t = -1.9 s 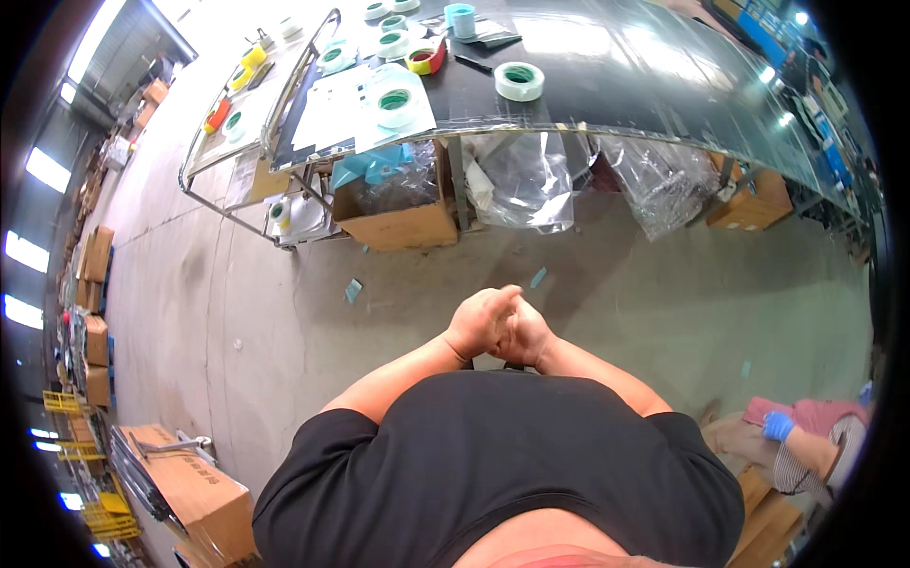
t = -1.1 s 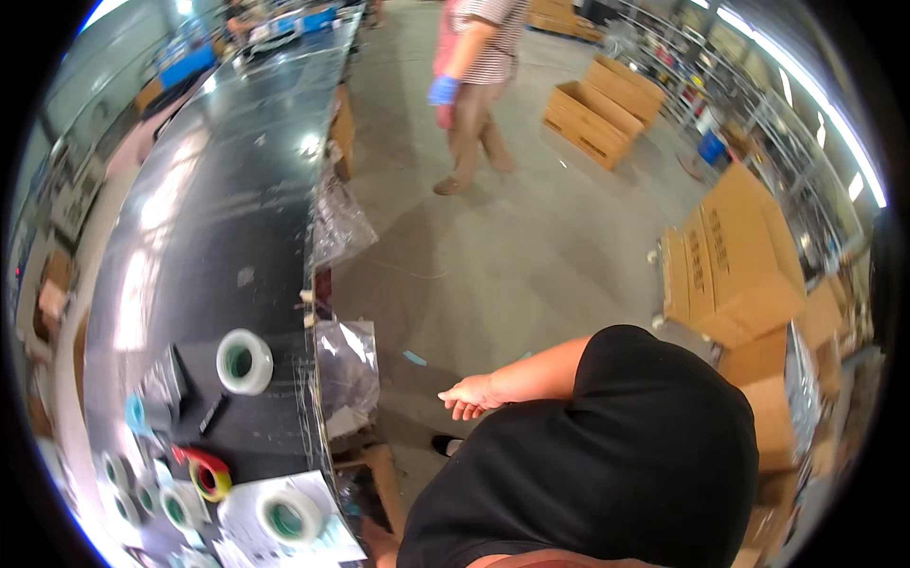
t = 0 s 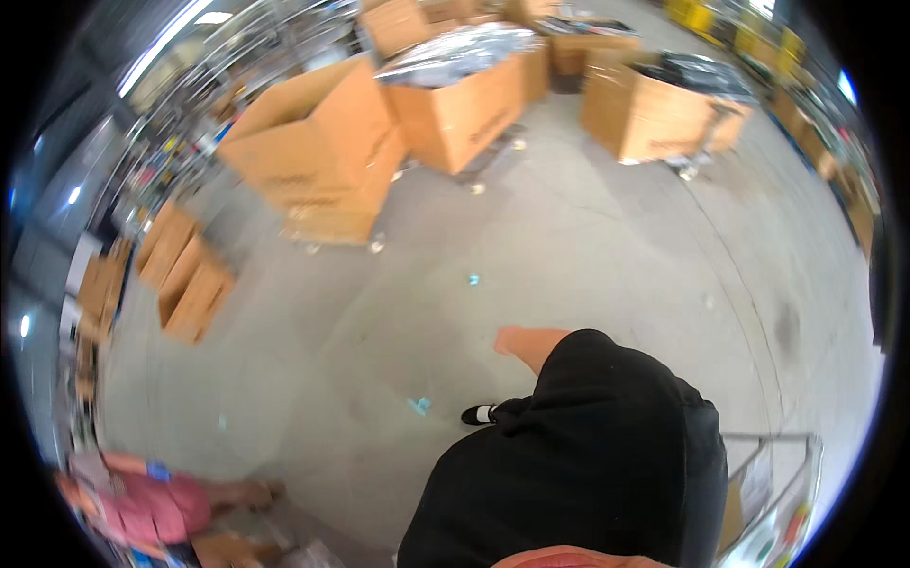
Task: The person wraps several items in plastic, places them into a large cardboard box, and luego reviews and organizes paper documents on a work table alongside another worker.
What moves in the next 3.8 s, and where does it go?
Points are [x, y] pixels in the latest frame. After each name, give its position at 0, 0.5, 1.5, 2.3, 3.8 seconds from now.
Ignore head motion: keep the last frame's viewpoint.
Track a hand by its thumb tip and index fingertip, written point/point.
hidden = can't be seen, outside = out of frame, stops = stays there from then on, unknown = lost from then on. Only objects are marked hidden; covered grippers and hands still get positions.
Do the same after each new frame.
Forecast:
left hand: [378, 501]/[382, 500] [504, 340]/[501, 343] [530, 462]/[514, 471] outside outside
right hand: [507, 353]/[503, 356] [611, 357]/[613, 361] [552, 303]/[557, 303] outside outside

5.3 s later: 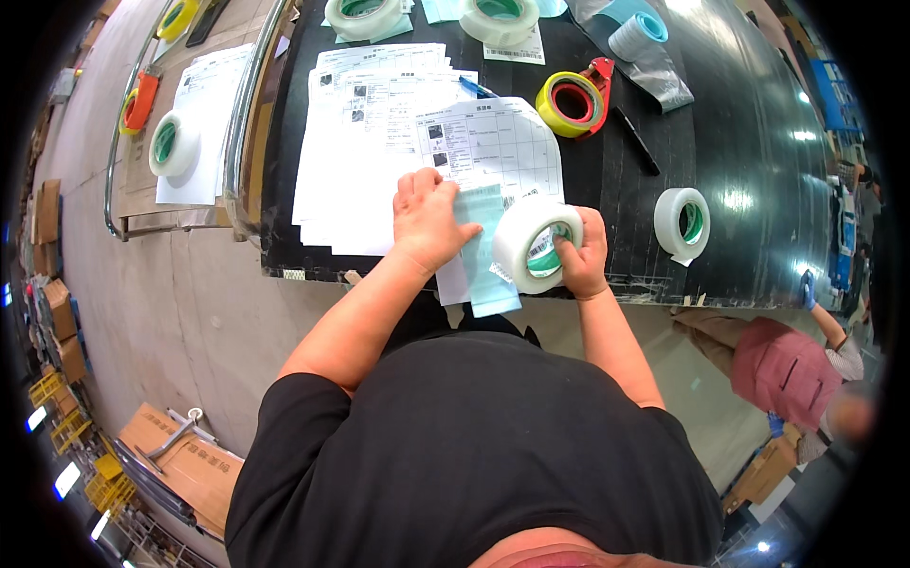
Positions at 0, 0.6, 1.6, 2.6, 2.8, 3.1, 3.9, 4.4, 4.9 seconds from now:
clear tape roll with green core: [537, 246] [544, 251] [537, 254] [552, 254] [567, 253] [566, 251] [597, 211] stops
light blue label strip: [485, 251] [503, 300] [515, 301] [489, 251] [468, 241] [466, 242] [438, 224] [436, 246] [375, 234]
white shipping labels with QR codes: hidden [521, 211] [521, 201] [502, 208] [497, 208] [496, 207] [465, 191] [473, 215] [474, 214]
left hand: [471, 229]/[453, 188] [484, 269]/[491, 249] [493, 234]/[494, 208] [469, 219]/[463, 178] [445, 211]/[438, 166] [440, 207]/[434, 164] [412, 194]/[405, 162] [411, 207]/[414, 179] [354, 201]/[360, 183]
right hand: [560, 239]/[564, 214] [562, 243]/[568, 217] [560, 245]/[565, 217] [569, 245]/[574, 222] [585, 247]/[589, 225] [583, 248]/[588, 225] [616, 219]/[636, 202] [467, 214]/[471, 188] [500, 214]/[491, 195]

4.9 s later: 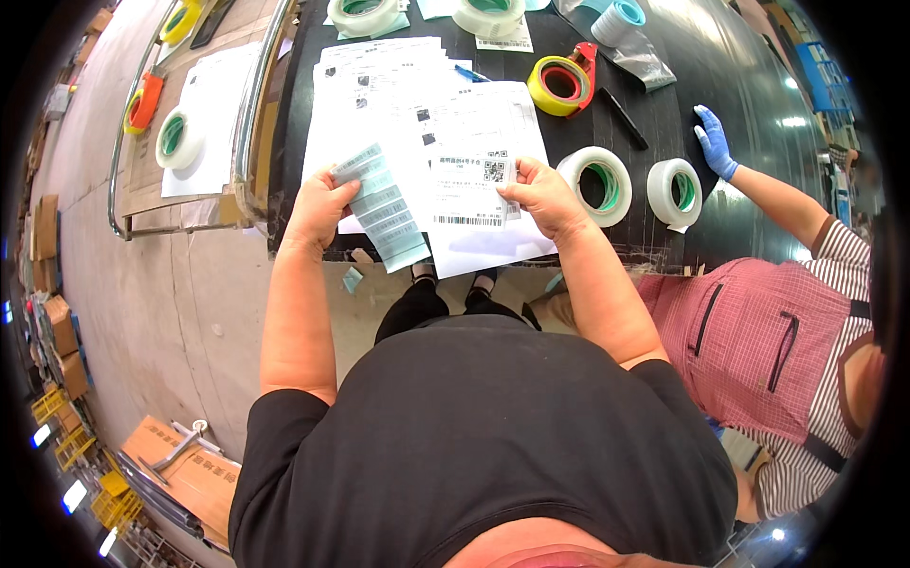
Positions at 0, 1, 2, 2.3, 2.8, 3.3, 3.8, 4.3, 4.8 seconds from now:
light blue label strip: [381, 207] [401, 206] [387, 207] [386, 208] [381, 206] [368, 206] [369, 204] [373, 210] [383, 247]
white shipping labels with QR codes: [473, 189] [461, 207] [439, 213] [437, 211] [432, 209] [421, 212] [422, 205] [424, 204] [413, 214]
left hand: [359, 182]/[363, 166] [389, 176]/[396, 160] [392, 173]/[390, 156] [390, 173]/[388, 156] [383, 175]/[381, 156] [371, 173]/[372, 156] [370, 172]/[370, 155] [375, 180]/[376, 160] [375, 197]/[375, 180]
right hand: [499, 187]/[489, 171] [490, 213]/[473, 173] [472, 218]/[460, 173] [471, 217]/[459, 173] [463, 211]/[453, 174] [446, 201]/[443, 178] [444, 190]/[441, 172] [449, 181]/[442, 167] [439, 188]/[438, 190]

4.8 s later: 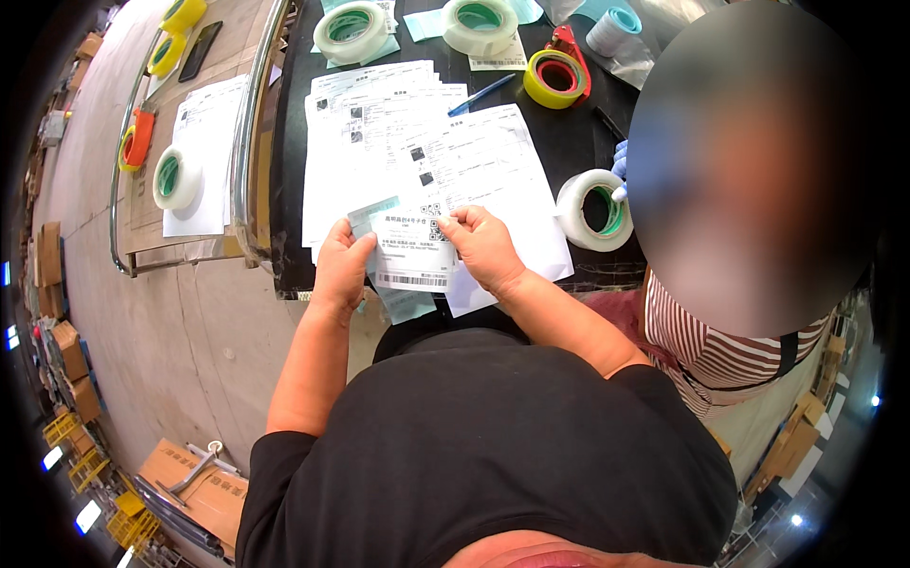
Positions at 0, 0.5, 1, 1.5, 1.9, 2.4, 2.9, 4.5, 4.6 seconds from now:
light blue label strip: [387, 284] [397, 288] [397, 288] [402, 281] [404, 270] [407, 278] [392, 243] [492, 257] [493, 257]
white shipping labels with QR codes: [415, 250] [414, 243] [413, 240] [415, 227] [419, 224] [436, 231] [439, 231] [496, 250] [497, 248]
left hand: [376, 235]/[374, 217] [378, 233]/[373, 219] [381, 231]/[376, 213] [380, 227]/[375, 206] [375, 217]/[373, 202] [387, 216]/[383, 200] [389, 206]/[386, 188] [396, 246]/[402, 216] [395, 246]/[401, 215]
right hand: [439, 222]/[438, 223] [442, 219]/[442, 222] [440, 233]/[442, 222] [441, 239]/[446, 208] [445, 232]/[444, 219] [457, 232]/[450, 211] [464, 229]/[456, 205] [512, 248]/[522, 230] [513, 247]/[522, 230]

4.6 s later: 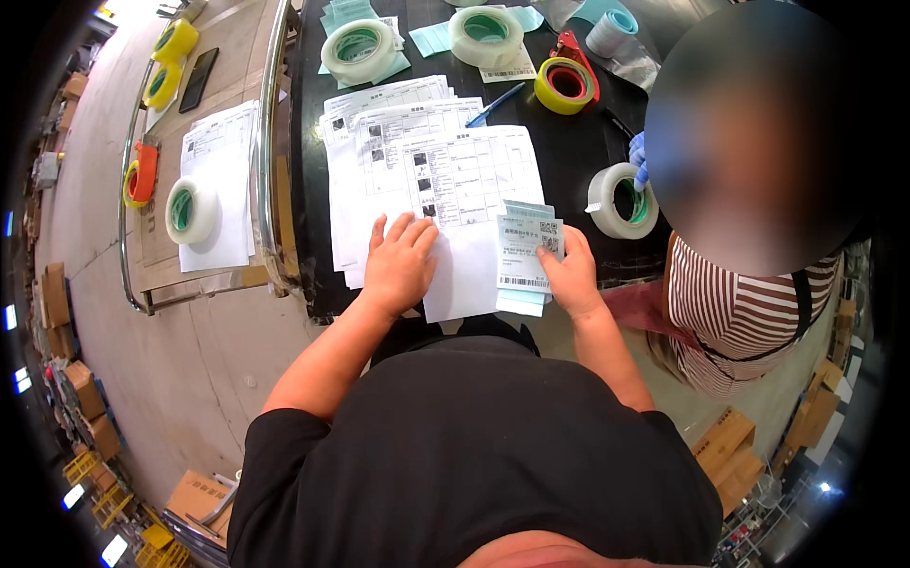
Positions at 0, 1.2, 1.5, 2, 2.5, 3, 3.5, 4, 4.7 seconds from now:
light blue label strip: [525, 261] [551, 256] stops
white shipping labels with QR codes: [528, 253] [563, 214] [566, 214] [568, 215] [558, 213] [558, 213] [558, 213] hidden hidden
clear tape roll with green core: [358, 50] [358, 50] [358, 50] [358, 50] [358, 50] [358, 50] [358, 50] [362, 53] [315, 24]
white shipping label with blue backing: [390, 34] [390, 34] [390, 34] [390, 34] [390, 34] [390, 34] [390, 34] [390, 34] [371, 46]
left hand: [428, 259]/[432, 229] [536, 242]/[547, 228] [538, 243]/[549, 226] [546, 242]/[555, 224] [501, 243]/[512, 225] [293, 124]/[221, 97] [341, 100]/[335, 66] [359, 96]/[360, 70] [313, 60]/[306, 46]
right hand: [542, 250]/[548, 233] [606, 231]/[626, 209] [610, 236]/[625, 219] [620, 225]/[636, 209] [587, 244]/[606, 217] [484, 236]/[497, 193] [457, 252]/[462, 208] [431, 130]/[432, 103] [406, 62]/[401, 56]

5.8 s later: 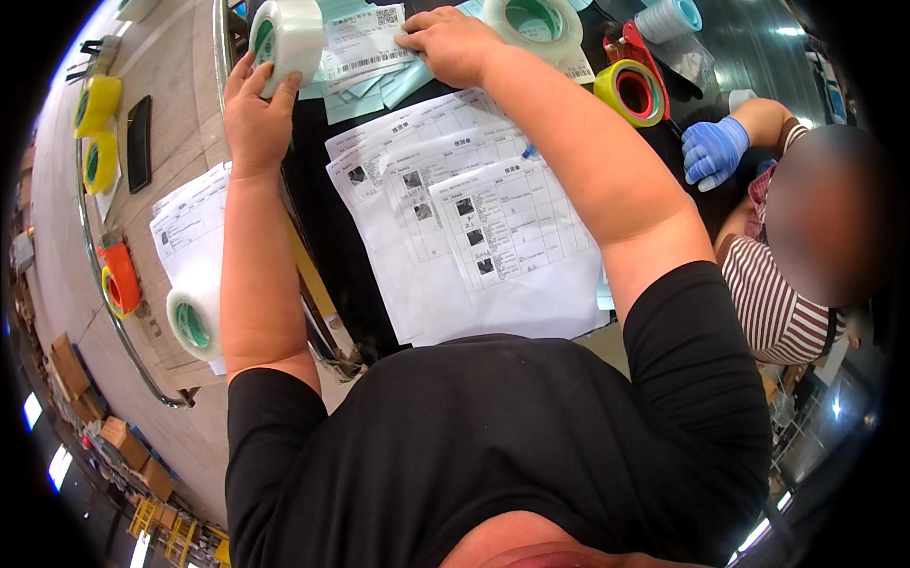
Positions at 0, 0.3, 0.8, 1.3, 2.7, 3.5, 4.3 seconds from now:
clear tape roll with green core: [287, 40] outside outside outside stops
white shipping label with blue backing: [365, 45] [365, 53] [356, 52] [376, 67] [370, 68] [378, 114] [379, 122]
white barcode shipping label: hidden hidden hidden [297, 67] [297, 67] [297, 67] [351, 31]
left hand: [296, 75]/[274, 62] [267, 22]/[247, 8] [315, 19]/outside [336, 85]/[336, 62] [338, 88]/[339, 41] [335, 66]/[333, 32] [364, 111]/[356, 46]
right hand: [428, 50]/[398, 39] [426, 60]/[406, 50] [362, 84]/[360, 37] [389, 113]/[392, 65] [411, 85]/[406, 74] [421, 99]/[403, 97] [418, 125]/[413, 121]

